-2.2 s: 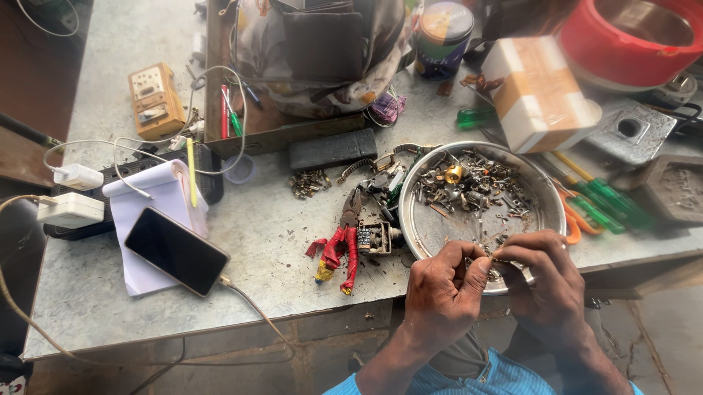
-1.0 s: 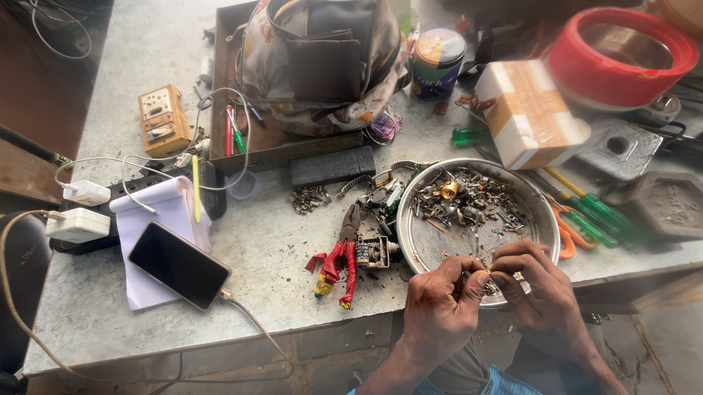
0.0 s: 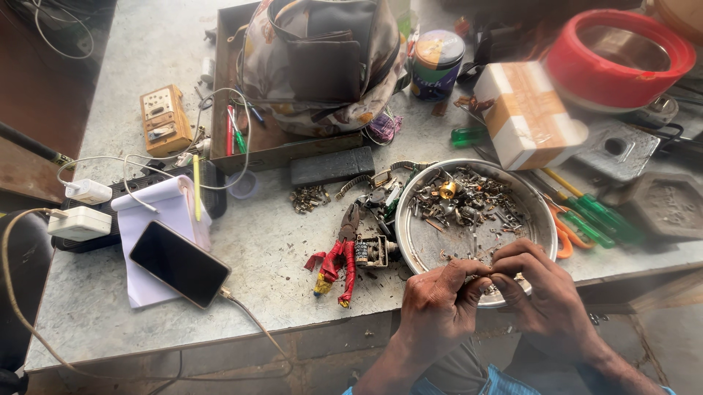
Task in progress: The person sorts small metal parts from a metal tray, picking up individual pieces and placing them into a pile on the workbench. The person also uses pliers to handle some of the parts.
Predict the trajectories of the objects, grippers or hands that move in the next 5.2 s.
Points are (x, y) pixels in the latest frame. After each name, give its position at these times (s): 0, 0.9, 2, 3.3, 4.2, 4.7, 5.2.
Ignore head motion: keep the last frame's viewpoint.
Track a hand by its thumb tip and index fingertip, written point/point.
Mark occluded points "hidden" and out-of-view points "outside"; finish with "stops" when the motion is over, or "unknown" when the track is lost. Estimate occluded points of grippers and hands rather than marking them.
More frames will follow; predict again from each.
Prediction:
small metal connector piece: (489, 273) (490, 279) (488, 283) hidden (475, 262) stops
left hand: (491, 280)/(482, 270) (489, 276)/(474, 291) (484, 280)/(479, 290) (420, 263)/(423, 260) (476, 275)/(469, 260) (474, 269)/(468, 260) (471, 270)/(467, 260)
right hand: (492, 283)/(496, 270) (501, 294)/(491, 278) (494, 296)/(494, 276) (479, 273)/(471, 260) (488, 269)/(477, 260) (486, 271)/(478, 252) (486, 272)/(478, 261)

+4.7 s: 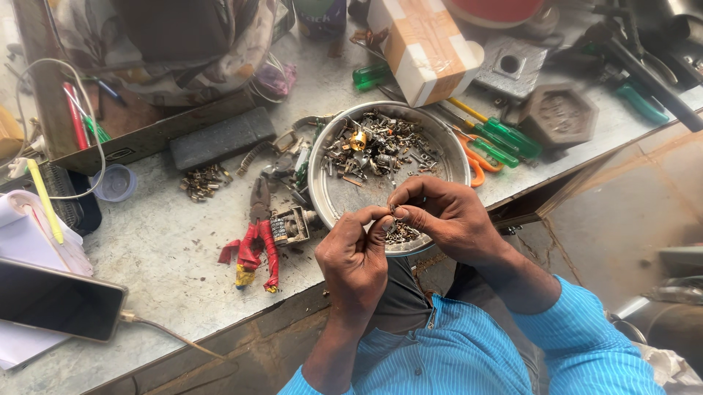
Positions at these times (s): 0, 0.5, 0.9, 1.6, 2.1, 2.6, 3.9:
small metal connector piece: (392, 212) (390, 211) (398, 203) (393, 214) (396, 225) (398, 215) (475, 179)
left hand: (391, 218)/(384, 209) (388, 218)/(383, 209) (387, 217)/(382, 210) (390, 220)/(384, 210) (395, 226)/(392, 222) (393, 226)/(389, 213) (145, 224)/(136, 204)
right hand: (404, 215)/(394, 198) (404, 217)/(395, 207) (405, 207)/(397, 194) (399, 220)/(399, 208) (401, 229)/(402, 219) (407, 218)/(411, 206) (485, 178)/(487, 178)

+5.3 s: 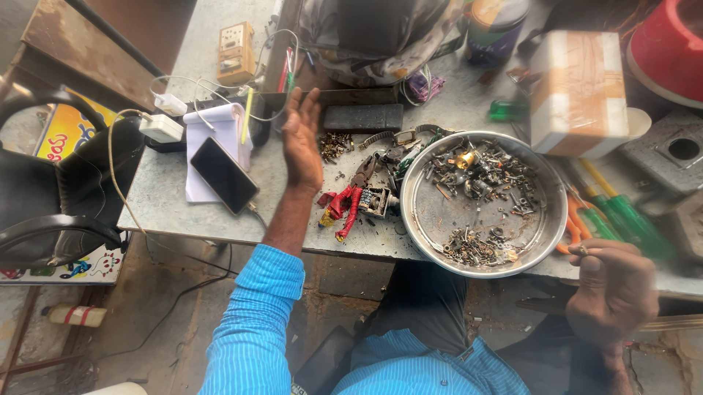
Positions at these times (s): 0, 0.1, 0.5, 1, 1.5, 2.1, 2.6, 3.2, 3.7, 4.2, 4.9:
red-handled pliers: (351, 194) (351, 194) (351, 194) (351, 194) (351, 194) (351, 194) (353, 193) (353, 208) (459, 262) (467, 267) (446, 272)
small metal connector piece: (580, 250) (584, 253) (592, 254) (599, 259) (595, 260) (515, 240) (516, 237) (510, 230) (518, 237) (502, 234) (477, 237)
left hand: (300, 114)/(298, 88) (307, 121)/(303, 95) (335, 183)/(304, 159) (332, 158)/(321, 149) (342, 159)/(320, 154) (358, 221)/(350, 208) (352, 215)/(340, 205) (358, 238)/(362, 218) (442, 286)/(458, 278) (460, 285)/(455, 283) (439, 288)/(440, 275)
right hand: (591, 253)/(594, 256) (596, 256)/(599, 260) (601, 263)/(603, 267) (609, 269)/(611, 273) (604, 268)/(607, 271) (519, 253)/(528, 240) (520, 247)/(526, 239) (514, 240)/(520, 230) (518, 252)/(528, 237) (501, 246)/(510, 234) (492, 253)/(497, 239)

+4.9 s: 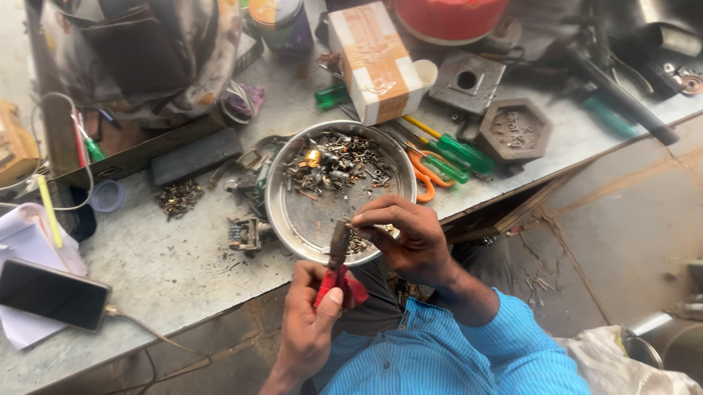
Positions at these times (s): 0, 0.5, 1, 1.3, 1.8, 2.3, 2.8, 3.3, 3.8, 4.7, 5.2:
red-handled pliers: (335, 272) (200, 172) (214, 79) (250, 50) (290, 73) (318, 102) (367, 140) (375, 151) (369, 149) (364, 158) (369, 176)
teal-handled needle-nose pliers: (599, 108) (599, 108) (599, 108) (599, 108) (608, 90) (652, 72) (575, 173) (430, 198) (430, 204) (430, 220) (440, 151)
small metal connector piece: (348, 224) hidden hidden hidden hidden hidden hidden (424, 111) (421, 122) (418, 146) (406, 113)
left hand: (339, 288)/(337, 273) (250, 204)/(236, 179) (257, 99)/(245, 84) (286, 82)/(277, 66) (329, 118)/(318, 95) (356, 145)/(340, 119) (385, 174)/(372, 148) (383, 172)/(379, 144) (367, 155)/(364, 138) (364, 157)/(357, 146) (392, 222)/(386, 206)
right hand: (367, 232)/(362, 219) (460, 161)/(461, 150) (618, 138)/(648, 125) (600, 124)/(613, 116) (622, 91)/(645, 82) outside/(680, 58) (533, 196)/(529, 173) (417, 231)/(405, 188) (414, 237)/(397, 211) (397, 238)/(388, 217) (429, 141)/(442, 120)

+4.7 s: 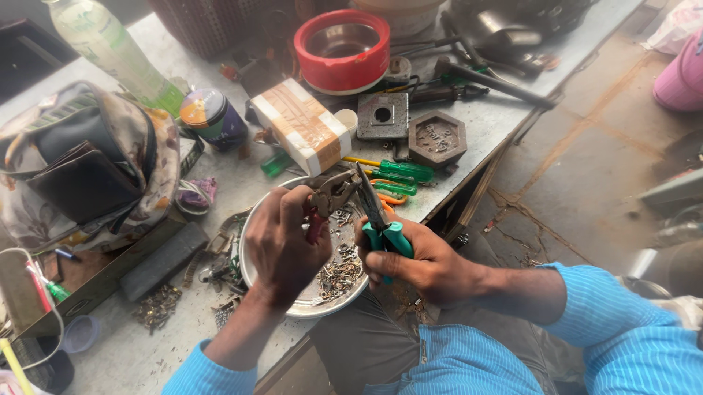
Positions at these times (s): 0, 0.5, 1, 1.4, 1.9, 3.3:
red-handled pliers: (321, 205) (327, 218) (348, 215) (325, 199) (329, 202) (337, 222)
teal-handled needle-nose pliers: (380, 225) (371, 168) (400, 130) (384, 189) (385, 205) (386, 176)
small metal connector piece: (358, 176) (337, 153) (369, 166) (343, 143) (357, 156) (348, 166)
left hand: (318, 203)/(308, 194) (360, 247)/(350, 235) (363, 252)/(364, 242) (342, 223)/(330, 207) (334, 217)/(318, 198) (358, 247)/(350, 238)
right hand: (369, 259)/(357, 245) (368, 170)/(369, 149) (397, 104)/(391, 89) (387, 213)/(367, 189) (389, 230)/(363, 208) (390, 182)/(393, 166)

